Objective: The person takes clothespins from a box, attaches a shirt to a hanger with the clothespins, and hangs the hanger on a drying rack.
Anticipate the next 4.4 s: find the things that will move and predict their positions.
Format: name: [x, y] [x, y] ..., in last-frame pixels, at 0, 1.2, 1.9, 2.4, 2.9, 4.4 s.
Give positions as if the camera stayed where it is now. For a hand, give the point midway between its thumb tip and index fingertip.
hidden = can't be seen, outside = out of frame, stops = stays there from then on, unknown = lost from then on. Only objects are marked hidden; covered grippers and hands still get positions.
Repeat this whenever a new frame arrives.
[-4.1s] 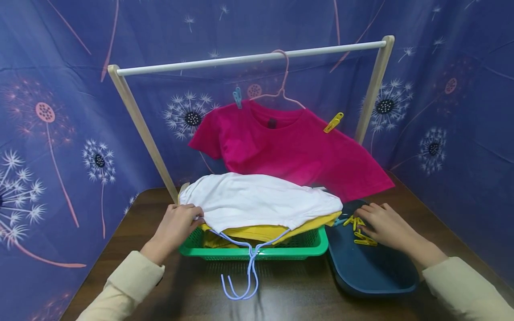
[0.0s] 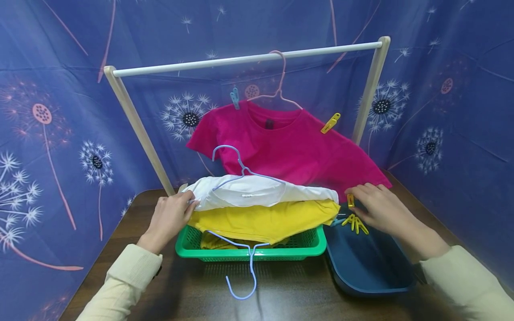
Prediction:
yellow clothespin: [351, 202] [321, 180] [308, 182] [306, 183] stops
right hand: [356, 204] [332, 180] [320, 180] [316, 182] [312, 183] [349, 205]

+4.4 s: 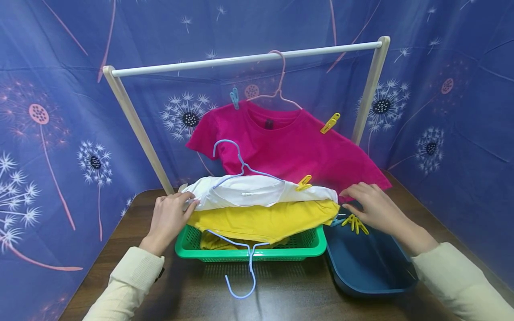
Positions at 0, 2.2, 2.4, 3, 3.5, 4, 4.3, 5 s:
yellow clothespin: [349, 221] hidden hidden hidden hidden [348, 233] [350, 225] [353, 203]
right hand: [349, 205] [349, 223] [348, 224] [351, 233] [351, 238] [350, 235] [351, 231] [355, 209]

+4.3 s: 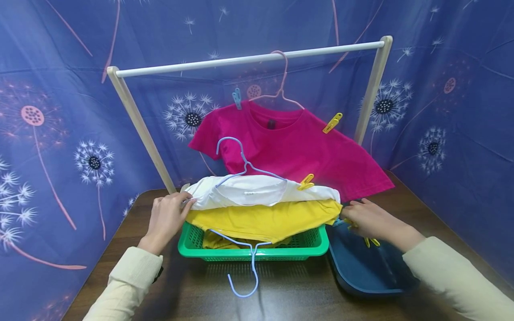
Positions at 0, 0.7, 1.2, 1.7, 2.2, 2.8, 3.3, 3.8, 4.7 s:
white T-shirt on blue hanger: [259, 192] [259, 192] [260, 192] [260, 192] [257, 192] [255, 192] [239, 192] [265, 186] [266, 186]
yellow clothespin: [353, 225] [355, 202] [345, 183] [325, 177] [303, 184] hidden hidden hidden [199, 184]
right hand: [353, 230] [357, 209] [349, 187] [329, 181] [303, 181] [277, 192] [251, 197] [230, 198] [202, 185]

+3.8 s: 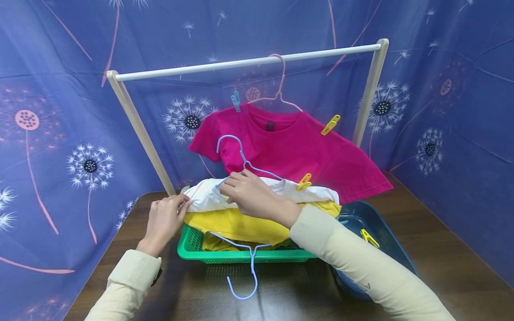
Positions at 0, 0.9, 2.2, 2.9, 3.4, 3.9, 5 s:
white T-shirt on blue hanger: [265, 187] [265, 188] [261, 189] [269, 190] [255, 194] stops
right hand: [230, 199] [202, 187] [201, 193] [221, 194] [262, 182] [305, 173] [330, 193]

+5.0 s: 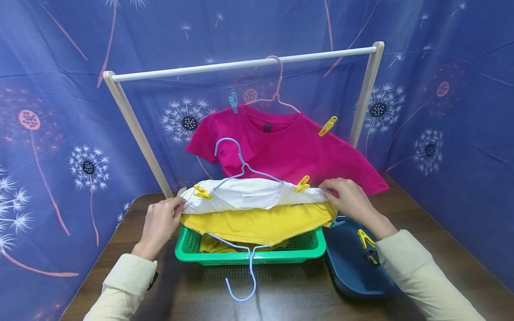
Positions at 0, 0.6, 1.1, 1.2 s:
white T-shirt on blue hanger: [256, 195] [255, 191] [253, 180] [253, 177]
yellow clothespin: [303, 185] [303, 177] [303, 161] [303, 156]
yellow clothespin: [202, 193] [201, 185] [195, 166] [194, 160]
left hand: [188, 207] [186, 199] [181, 180] [180, 174]
right hand: [327, 194] [329, 186] [329, 169] [330, 165]

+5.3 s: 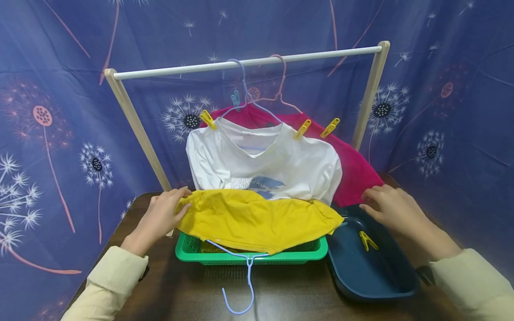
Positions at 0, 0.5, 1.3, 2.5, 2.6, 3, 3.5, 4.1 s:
yellow clothespin: [368, 241] [368, 241] [365, 237] [362, 240] [362, 240] [358, 239] stops
left hand: [194, 201] [197, 222] [199, 231] [197, 227] [198, 226] [198, 223] [197, 219] [194, 216]
right hand: [369, 206] [370, 226] [371, 242] [371, 247] [370, 248] [368, 246] [371, 250] [370, 241]

